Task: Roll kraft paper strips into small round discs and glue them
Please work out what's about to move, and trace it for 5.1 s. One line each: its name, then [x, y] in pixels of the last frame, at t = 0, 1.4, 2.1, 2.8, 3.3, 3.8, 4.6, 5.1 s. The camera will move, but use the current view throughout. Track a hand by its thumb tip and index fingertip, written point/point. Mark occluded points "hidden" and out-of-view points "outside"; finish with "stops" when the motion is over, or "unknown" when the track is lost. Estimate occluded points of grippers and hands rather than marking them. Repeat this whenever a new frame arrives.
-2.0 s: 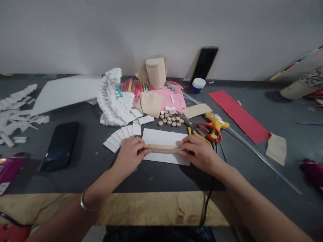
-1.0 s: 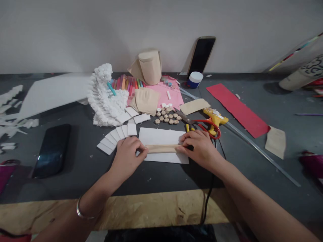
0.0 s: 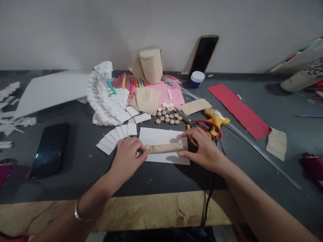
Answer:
folded tan kraft paper strip: [164, 148] [164, 150] [161, 150] [165, 150] [162, 150] [160, 150] [161, 156] [163, 159]
left hand: [145, 150]/[143, 154] [147, 149]/[142, 154] [147, 150]/[153, 148] [165, 168]/[169, 153] [162, 169]/[164, 154] [162, 174]/[159, 152] [156, 162]/[161, 157] [156, 161]/[161, 158]
right hand: [179, 151]/[181, 138] [179, 151]/[186, 154] [180, 150]/[181, 138] [181, 146]/[180, 137] [172, 150]/[170, 154] [171, 152]/[170, 155] [171, 166]/[167, 155] [170, 160]/[168, 158]

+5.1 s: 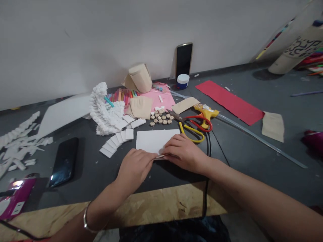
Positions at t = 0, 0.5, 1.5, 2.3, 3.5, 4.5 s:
folded tan kraft paper strip: [158, 157] [159, 152] stops
left hand: [152, 159]/[157, 156] [154, 151]/[156, 153] [151, 153]/[152, 152] [148, 152]/[147, 155] [148, 151]/[143, 157] [152, 158]/[163, 155]
right hand: [164, 156]/[163, 155] [169, 149]/[170, 150] [169, 150]/[170, 152] [172, 150]/[173, 151] [175, 150]/[179, 149] [175, 149]/[175, 144]

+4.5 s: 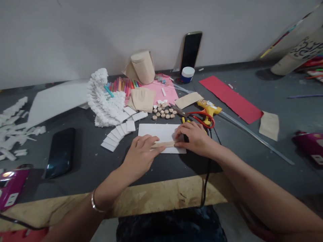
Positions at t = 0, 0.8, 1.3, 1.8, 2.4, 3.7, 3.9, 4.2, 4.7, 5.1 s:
folded tan kraft paper strip: [162, 145] [161, 146] [161, 148] [163, 147] [162, 146] [161, 144] [162, 144] [164, 143] [167, 142] [169, 146]
left hand: [153, 152]/[165, 149] [149, 155]/[156, 148] [154, 156]/[156, 154] [156, 150]/[155, 151] [158, 146]/[157, 149] [156, 142]/[151, 144] [155, 142]/[158, 143] [157, 146]/[163, 144] [163, 142]/[162, 143] [175, 141]/[169, 145]
right hand: [177, 144]/[177, 139] [166, 171]/[166, 148] [166, 171]/[166, 150] [171, 150]/[169, 148] [170, 144]/[170, 144] [170, 141]/[174, 141] [172, 140]/[173, 141] [174, 139]/[175, 141] [177, 136]/[178, 138] [183, 132]/[177, 134]

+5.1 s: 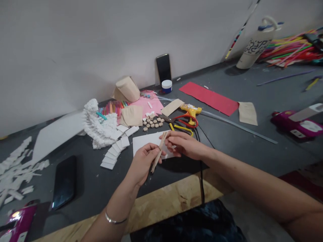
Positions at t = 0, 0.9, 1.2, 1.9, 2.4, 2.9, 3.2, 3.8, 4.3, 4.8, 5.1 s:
folded tan kraft paper strip: [158, 153] [163, 150] [164, 154] [164, 149] [166, 145] [165, 142] [166, 141] [166, 139] [165, 139] [161, 140] [162, 139]
left hand: [162, 148]/[159, 152] [168, 148]/[164, 155] [169, 148]/[166, 153] [167, 150]/[164, 154] [169, 155]/[166, 148] [158, 149]/[163, 146] [156, 150]/[164, 149] [158, 148]/[163, 145] [158, 147]/[157, 147] [154, 146]/[152, 148] [155, 146]/[154, 148]
right hand: [167, 138]/[164, 141] [164, 145]/[170, 146] [165, 144]/[171, 145] [161, 147]/[165, 147] [167, 135]/[174, 140] [168, 132]/[175, 139] [169, 131]/[174, 137] [170, 131]/[172, 135] [170, 130]/[172, 134] [172, 128]/[176, 132] [173, 127]/[179, 131]

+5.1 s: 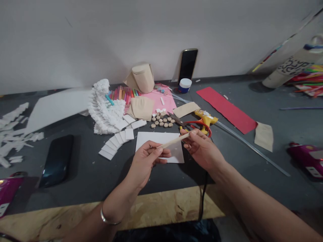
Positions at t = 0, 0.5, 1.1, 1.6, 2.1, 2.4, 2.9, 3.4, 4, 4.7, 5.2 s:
folded tan kraft paper strip: [174, 141] [169, 144] [169, 146] [170, 145] [171, 153] [171, 157] [177, 158] [175, 158] [181, 163] [178, 161] [179, 159]
left hand: [165, 148]/[162, 149] [163, 147]/[159, 148] [165, 149]/[166, 146] [163, 146]/[165, 145] [160, 149]/[165, 144] [161, 152]/[166, 146] [164, 147]/[168, 145] [166, 150]/[166, 151] [170, 152]/[170, 154] [170, 150]/[169, 153] [171, 154]/[170, 156]
right hand: [189, 131]/[193, 138] [187, 134]/[189, 130] [185, 137]/[186, 135] [183, 139]/[181, 137] [173, 154]/[172, 156] [173, 159]/[170, 160] [174, 154]/[171, 162] [171, 158]/[171, 165] [172, 154]/[173, 164] [171, 157]/[174, 168] [172, 154]/[174, 164]

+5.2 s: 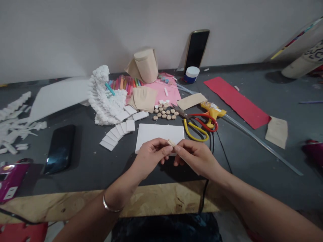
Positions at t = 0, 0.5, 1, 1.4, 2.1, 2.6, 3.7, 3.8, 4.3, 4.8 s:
folded tan kraft paper strip: [181, 153] [185, 160] [184, 161] [178, 151] [178, 150] [173, 152] [163, 148] stops
left hand: [173, 146]/[171, 149] [173, 147]/[170, 154] [172, 147]/[169, 153] [171, 145]/[170, 149] [172, 145]/[174, 148] [173, 146]/[172, 148] [154, 147]/[155, 148] [154, 146]/[155, 148] [156, 146]/[156, 146] [158, 147]/[158, 146]
right hand: [173, 147]/[175, 157] [175, 144]/[176, 159] [173, 149]/[176, 158] [173, 148]/[176, 150] [176, 145]/[178, 150] [173, 150]/[175, 151] [172, 146]/[172, 146] stops

